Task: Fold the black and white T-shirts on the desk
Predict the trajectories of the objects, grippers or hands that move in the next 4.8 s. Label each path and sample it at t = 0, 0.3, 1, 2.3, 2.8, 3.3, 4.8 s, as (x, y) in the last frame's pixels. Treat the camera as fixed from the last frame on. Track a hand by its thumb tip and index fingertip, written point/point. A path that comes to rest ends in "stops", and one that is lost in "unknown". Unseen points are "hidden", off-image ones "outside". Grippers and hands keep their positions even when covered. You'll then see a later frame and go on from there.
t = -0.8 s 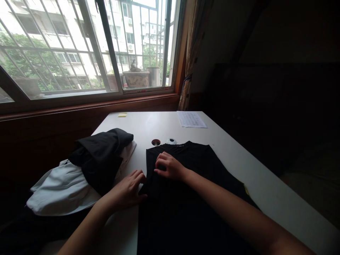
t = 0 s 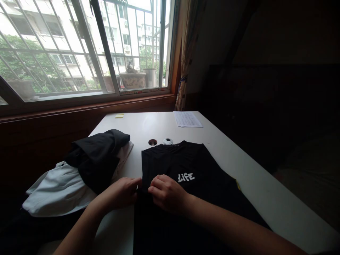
black T-shirt with white LIFE print: (188, 202) (189, 202) (191, 203) (183, 199) (180, 187) (180, 186) (182, 190)
left hand: (135, 194)/(138, 193) (141, 182)/(145, 181) (146, 172)/(149, 163) (146, 150)/(144, 148) (144, 142)/(145, 138) (158, 155)/(153, 146) (158, 184)/(157, 168)
right hand: (153, 195)/(150, 194) (153, 201)/(150, 199) (161, 217)/(151, 207) (202, 144)/(202, 139) (200, 141)/(198, 136) (188, 154)/(190, 146) (194, 169)/(192, 155)

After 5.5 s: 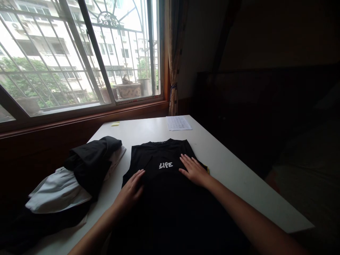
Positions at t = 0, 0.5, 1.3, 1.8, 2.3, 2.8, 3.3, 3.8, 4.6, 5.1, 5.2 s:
left hand: (141, 186)/(145, 172) (127, 174)/(130, 168) (126, 176)/(126, 174) (125, 174)/(124, 172) (124, 181)/(128, 180) (123, 181)/(128, 176) (123, 182)/(128, 177) (123, 185)/(127, 181) (128, 177)/(128, 178) (129, 176)/(129, 177) (129, 176)/(130, 176)

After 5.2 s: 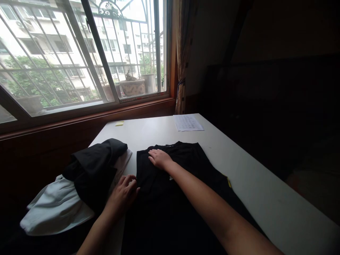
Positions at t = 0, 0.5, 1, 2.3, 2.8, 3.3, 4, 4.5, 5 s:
left hand: (138, 187)/(138, 186) (138, 189)/(144, 177) (138, 188)/(144, 176) (138, 186)/(143, 176) (143, 159)/(147, 155) (143, 151)/(144, 151) (141, 149)/(142, 148) (164, 145)/(166, 143) (181, 143)/(177, 137)
right hand: (149, 157)/(148, 153) (156, 151)/(157, 146) (155, 146)/(158, 146) (175, 138)/(172, 138) (188, 144)/(186, 142) (184, 144)/(185, 144) (183, 146)/(180, 145) (192, 140)/(188, 138) (195, 142)/(191, 140)

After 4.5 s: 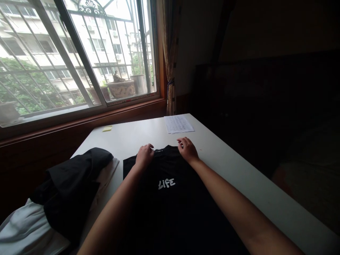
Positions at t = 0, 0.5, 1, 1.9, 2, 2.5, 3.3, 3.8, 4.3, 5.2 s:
left hand: (153, 151)/(154, 149) (171, 147)/(166, 141) (173, 146)/(168, 140) (168, 145)/(167, 138) (169, 146)/(169, 139) (156, 153)/(157, 146) (134, 160)/(134, 155) (138, 163)/(142, 160) (131, 158)/(130, 157) (129, 152)/(129, 154)
right hand: (181, 144)/(177, 142) (185, 146)/(181, 144) (185, 146)/(180, 143) (179, 150)/(175, 148) (178, 151)/(173, 148) (174, 155)/(170, 150) (173, 155)/(172, 146) (174, 156)/(171, 150) (174, 156)/(171, 149) (171, 151)/(169, 145)

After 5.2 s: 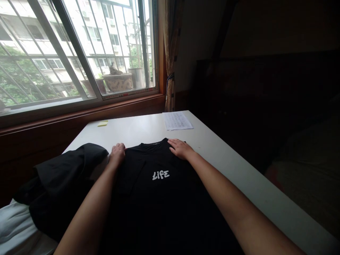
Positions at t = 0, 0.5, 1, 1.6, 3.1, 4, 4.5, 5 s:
black T-shirt with white LIFE print: (163, 199) (161, 193) (159, 187) (159, 187) (163, 212) (163, 212) (163, 212) (160, 201)
left hand: (125, 148)/(126, 150) (125, 146)/(125, 147) (125, 142)/(124, 143) (125, 141)/(125, 141) outside/(104, 248) outside unknown
right hand: (170, 148)/(167, 141) (168, 145)/(165, 138) (166, 141)/(163, 136) (167, 140)/(164, 135) (230, 234)/(219, 211) outside/(236, 254) outside (203, 172)/(205, 171)

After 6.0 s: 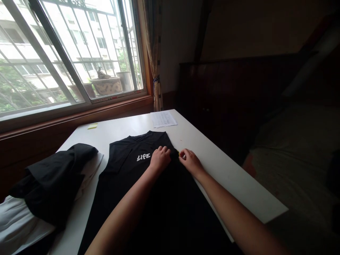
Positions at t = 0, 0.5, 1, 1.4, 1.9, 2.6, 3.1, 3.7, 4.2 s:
left hand: (169, 157)/(169, 156) (160, 157)/(162, 156) (166, 157)/(167, 158) (164, 154)/(165, 149) (161, 143)/(159, 139) (167, 135)/(164, 128) (165, 132)/(164, 128) (167, 132)/(165, 129) (163, 133)/(166, 129)
right hand: (181, 157)/(180, 156) (181, 157)/(179, 157) (180, 155)/(180, 153) (180, 151)/(178, 150) (182, 152)/(179, 152) (182, 152)/(179, 152) (183, 151)/(181, 150) (183, 152)/(179, 151) (181, 153)/(175, 152)

